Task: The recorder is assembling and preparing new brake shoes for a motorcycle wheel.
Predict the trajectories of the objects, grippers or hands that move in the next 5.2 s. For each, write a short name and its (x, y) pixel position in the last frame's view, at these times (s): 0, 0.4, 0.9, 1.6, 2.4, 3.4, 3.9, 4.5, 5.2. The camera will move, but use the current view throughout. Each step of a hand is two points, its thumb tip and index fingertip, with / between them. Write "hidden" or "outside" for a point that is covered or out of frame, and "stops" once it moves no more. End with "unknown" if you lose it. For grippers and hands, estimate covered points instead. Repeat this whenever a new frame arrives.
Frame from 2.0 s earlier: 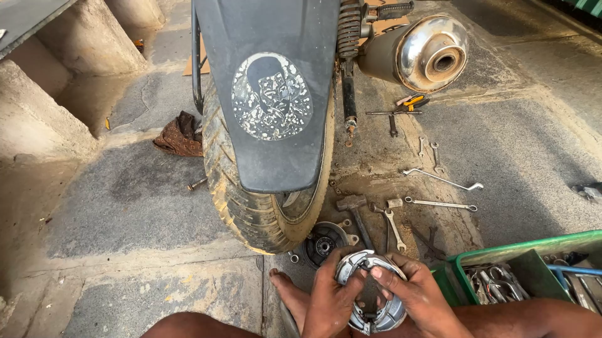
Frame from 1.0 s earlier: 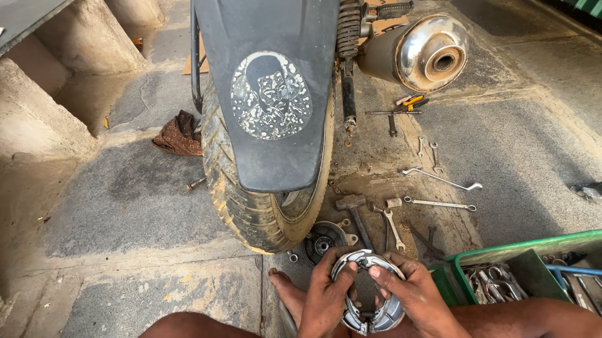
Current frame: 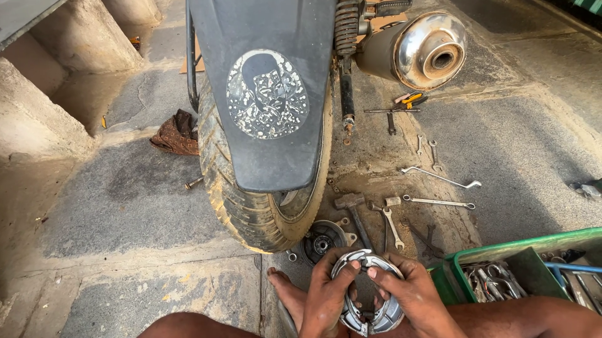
silver brake shoe pair with springs: (369, 290) (369, 289) (370, 289) (371, 291) (369, 293) (367, 286) (370, 288) (367, 284) (357, 282)
left hand: (357, 260)/(359, 255) (356, 260)/(358, 255) (358, 260)/(360, 255) (357, 262)/(359, 254) (360, 269)/(364, 252) (360, 263)/(361, 247) (364, 267)/(360, 250) (362, 265)/(354, 248) (346, 256)/(338, 249)
right hand: (371, 272)/(370, 270) (372, 271)/(372, 262) (373, 270)/(378, 257) (373, 271)/(379, 260) (369, 283)/(374, 280) (377, 269)/(377, 258) (379, 263)/(380, 260) (375, 264)/(379, 255) (371, 268)/(371, 260)

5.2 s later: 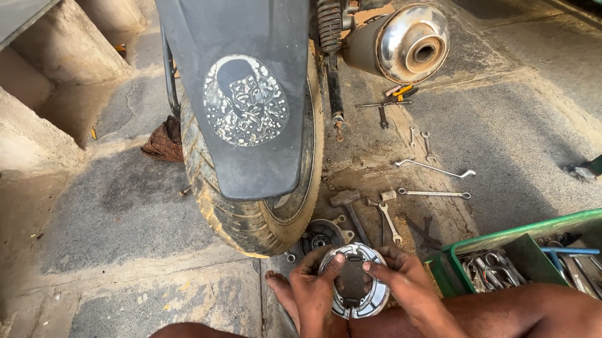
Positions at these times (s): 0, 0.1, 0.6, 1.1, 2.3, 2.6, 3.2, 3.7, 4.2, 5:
silver brake shoe pair with springs: (354, 281) (353, 281) (350, 273) (346, 270) (355, 273) (358, 275) (359, 281) (362, 278) stops
left hand: (340, 255)/(333, 248) (340, 256)/(332, 249) (342, 250)/(322, 243) (337, 249)/(324, 244) (337, 250)/(332, 246) (342, 247)/(335, 246) (338, 249)/(347, 258) (341, 247)/(350, 257) (345, 244)/(347, 252) (345, 251)/(339, 259)
right hand: (366, 266)/(366, 258) (364, 267)/(366, 260) (361, 263)/(370, 251) (358, 259)/(368, 248) (366, 252)/(362, 250) (371, 253)/(369, 248) (370, 255)/(366, 255) (371, 253)/(368, 251) (374, 250)/(371, 246) (372, 256)/(376, 250)

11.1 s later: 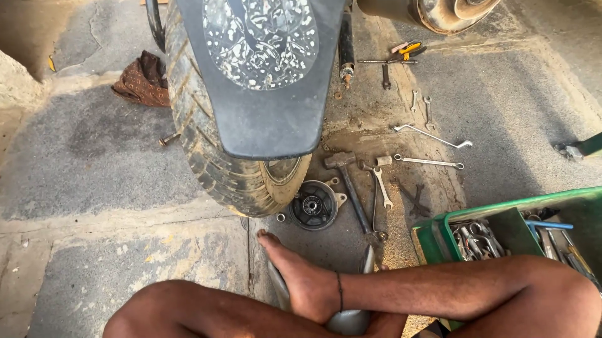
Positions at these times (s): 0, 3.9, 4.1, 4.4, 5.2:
silver brake shoe pair with springs: hidden hidden (307, 308) (316, 254) (314, 242)
round black brake backing plate with lever: (312, 206) (314, 218) (331, 228) (346, 226) (355, 184)
right hand: (271, 328)/(264, 237) (327, 211)/(333, 202) (341, 217)/(347, 209) (351, 209)/(358, 201) (365, 176)/(373, 166)

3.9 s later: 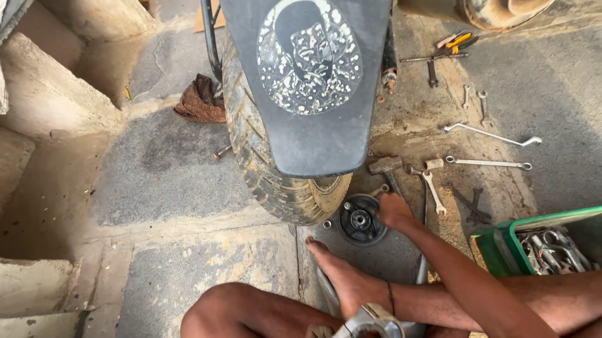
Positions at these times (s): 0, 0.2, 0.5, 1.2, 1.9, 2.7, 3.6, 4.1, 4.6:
silver brake shoe pair with springs: hidden (359, 313) (367, 260) (364, 246) (350, 255) (398, 316) (393, 220) (392, 186) (385, 185)
round black brake backing plate with lever: (361, 220) (379, 230) (396, 228) (405, 184) (392, 192) (392, 199) stops
right hand: (374, 212)/(380, 203) (390, 218)/(395, 210) (400, 210)/(407, 201) (415, 176)/(424, 165) (382, 208)/(392, 198) (350, 295)/(350, 288) (416, 179)/(404, 190) (400, 176)/(405, 164) (396, 173)/(403, 173)

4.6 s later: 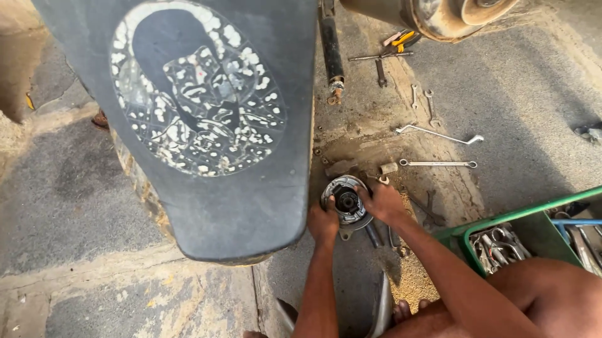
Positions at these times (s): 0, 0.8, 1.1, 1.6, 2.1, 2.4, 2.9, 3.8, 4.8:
silver brake shoe pair with springs: (346, 199) (349, 216) (350, 215) (351, 214) (344, 215) hidden hidden (289, 217) (315, 210)
left hand: (335, 198)/(321, 200) (335, 210)/(325, 211) (336, 209)/(330, 208) (341, 214)/(333, 212) (338, 217)/(326, 221) (360, 225)/(347, 227) (358, 222)/(342, 228) (299, 190)/(287, 207) (302, 200)/(293, 205)
right hand: (357, 188)/(363, 185) (352, 211)/(364, 206) (356, 206)/(366, 201) (355, 211)/(368, 215) (354, 218)/(370, 219) (358, 228)/(369, 234) (353, 242)/(359, 248) (313, 225)/(315, 224) (335, 212)/(341, 204)

